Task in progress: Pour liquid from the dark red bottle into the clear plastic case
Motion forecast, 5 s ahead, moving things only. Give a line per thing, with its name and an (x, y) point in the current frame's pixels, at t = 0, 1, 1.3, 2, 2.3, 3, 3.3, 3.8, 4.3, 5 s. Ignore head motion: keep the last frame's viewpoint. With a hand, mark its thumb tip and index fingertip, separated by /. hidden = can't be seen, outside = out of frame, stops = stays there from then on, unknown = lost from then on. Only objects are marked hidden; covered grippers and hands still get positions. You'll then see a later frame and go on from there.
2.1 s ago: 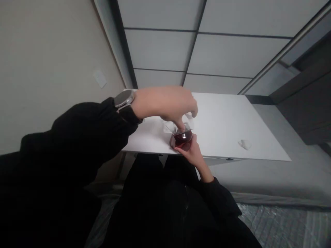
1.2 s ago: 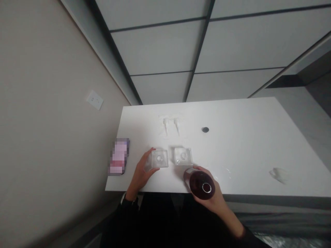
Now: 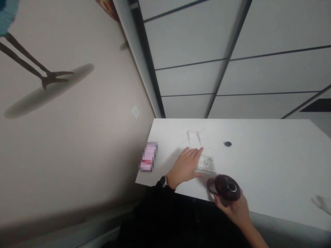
dark red bottle: (224, 189) (219, 183) (216, 184) (210, 184) (208, 183) stops
clear square plastic container: (205, 165) (194, 183) (188, 188) (187, 184) (187, 179) (188, 176) stops
left hand: (205, 178)/(205, 149) (197, 197)/(189, 170) (192, 205)/(180, 176) (190, 201)/(182, 174) (190, 193)/(182, 169) (194, 189)/(191, 165) (192, 187)/(193, 164) (194, 187)/(196, 163) (196, 188)/(201, 162) (197, 187)/(204, 162)
right hand: (215, 194)/(218, 186) (213, 192)/(219, 174) (212, 195)/(217, 177) (205, 193)/(209, 176) (204, 193)/(212, 174) (204, 193)/(212, 173) (204, 193)/(212, 173) (205, 193)/(213, 172) (205, 193)/(212, 172) (204, 193)/(209, 172)

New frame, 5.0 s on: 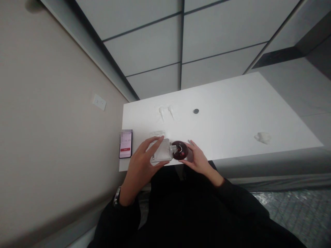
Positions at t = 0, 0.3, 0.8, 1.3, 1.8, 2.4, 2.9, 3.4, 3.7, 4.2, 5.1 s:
dark red bottle: (179, 151) (179, 151) (180, 150) (180, 151) (181, 151) (180, 151) (181, 151) (182, 151) (183, 151) (184, 151) (186, 151)
clear square plastic container: (161, 151) (161, 150) (161, 150) (161, 150) (162, 150) (163, 150) (164, 150) (166, 149) (168, 149) (170, 149) (175, 148)
left hand: (166, 159)/(165, 136) (165, 158)/(165, 135) (166, 158)/(166, 135) (166, 157)/(167, 135) (166, 157)/(168, 136) (167, 157)/(168, 137) (168, 156)/(168, 141) (169, 158)/(170, 142) (170, 158)/(172, 141) (171, 158)/(175, 143) (178, 159)/(182, 151)

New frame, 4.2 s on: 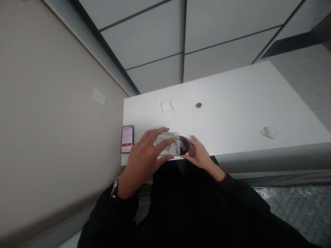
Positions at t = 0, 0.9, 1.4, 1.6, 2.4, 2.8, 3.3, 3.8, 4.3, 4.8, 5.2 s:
clear square plastic container: (170, 144) (175, 143) (178, 142) (179, 142) (163, 148) (156, 151) (164, 142) (170, 145) (174, 146) (177, 147) (179, 146)
left hand: (171, 154)/(175, 138) (178, 154)/(182, 146) (179, 155)/(185, 147) (179, 155)/(185, 146) (168, 157)/(158, 136) (153, 165)/(144, 143) (169, 153)/(155, 131) (173, 155)/(162, 129) (177, 156)/(171, 128) (182, 157)/(176, 127) (181, 154)/(179, 126)

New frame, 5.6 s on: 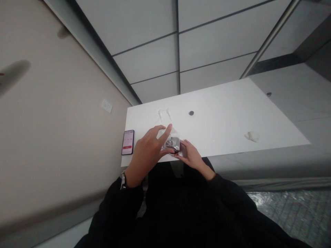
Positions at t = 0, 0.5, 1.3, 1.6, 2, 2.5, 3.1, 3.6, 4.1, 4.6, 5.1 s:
dark red bottle: (177, 147) (177, 147) (176, 147) (176, 147) (175, 145) (176, 148) (195, 143) (196, 141) (201, 141) (192, 148) (188, 145)
clear square plastic container: (157, 136) (157, 136) (157, 136) (157, 136) (157, 136) (157, 136) (157, 136) (157, 136) (162, 152) (176, 150) (177, 148)
clear square plastic container: (171, 142) (172, 141) (174, 140) (174, 140) (159, 141) (141, 165) (174, 131) (171, 132) stops
left hand: (173, 150)/(170, 126) (172, 150)/(172, 126) (174, 149)/(176, 126) (172, 149)/(174, 125) (165, 150)/(157, 128) (142, 170)/(135, 157) (169, 136)/(173, 124) (167, 143)/(161, 120) (165, 156)/(159, 144) (179, 156)/(170, 141) (179, 157)/(171, 141)
right hand: (174, 156)/(176, 139) (174, 156)/(176, 139) (174, 156)/(176, 139) (175, 155)/(176, 140) (175, 156)/(177, 140) (175, 156)/(182, 137) (190, 149)/(196, 134) (190, 150)/(196, 131) (193, 147)/(202, 132) (193, 153)/(192, 138) (194, 149)/(185, 136)

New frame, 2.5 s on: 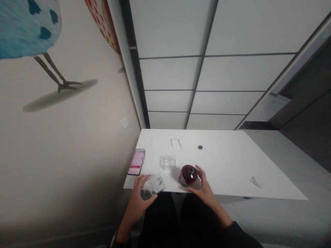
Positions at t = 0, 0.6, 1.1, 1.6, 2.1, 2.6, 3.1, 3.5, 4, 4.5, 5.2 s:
dark red bottle: (188, 175) (208, 174) (209, 172) (215, 172) (208, 177) (204, 173) (205, 172) (206, 171) (207, 171) (207, 170) (209, 169)
clear square plastic container: (168, 162) (168, 162) (168, 162) (171, 179) (186, 179) (188, 176) stops
clear square plastic container: (153, 185) (188, 157) (183, 158) stops
left hand: (153, 191)/(149, 175) (182, 161)/(188, 150) (180, 168)/(178, 144) (175, 182)/(170, 168) (189, 186)/(182, 167) stops
right hand: (186, 184)/(194, 165) (202, 179)/(208, 165) (202, 180)/(208, 162) (207, 177)/(216, 163) (207, 183)/(209, 166) (207, 179)/(202, 163) (208, 177)/(201, 162) (208, 176)/(201, 162) (209, 176)/(201, 162) (210, 175)/(202, 161) (210, 173)/(203, 160)

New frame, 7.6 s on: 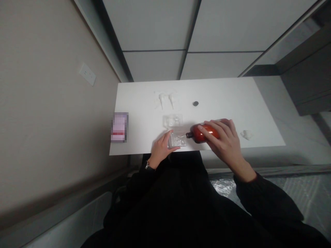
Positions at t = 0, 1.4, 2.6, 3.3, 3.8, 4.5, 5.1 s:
dark red bottle: (205, 133) (205, 133) (230, 143) (220, 139) (204, 132) (203, 129) (204, 129)
clear square plastic container: (177, 138) (178, 138) (158, 125) hidden hidden hidden hidden
clear square plastic container: (172, 121) (172, 121) (172, 121) (176, 127) (178, 131) (181, 131) (181, 132)
left hand: (180, 148)/(173, 131) (181, 148)/(174, 130) (160, 132)/(155, 114) (177, 137)/(177, 120) (179, 141)/(179, 123) stops
right hand: (209, 135)/(199, 126) (208, 135)/(199, 126) (217, 148)/(239, 132) (213, 145)/(228, 129) (206, 135)/(202, 122) (206, 131)/(196, 121) (207, 130)/(197, 121)

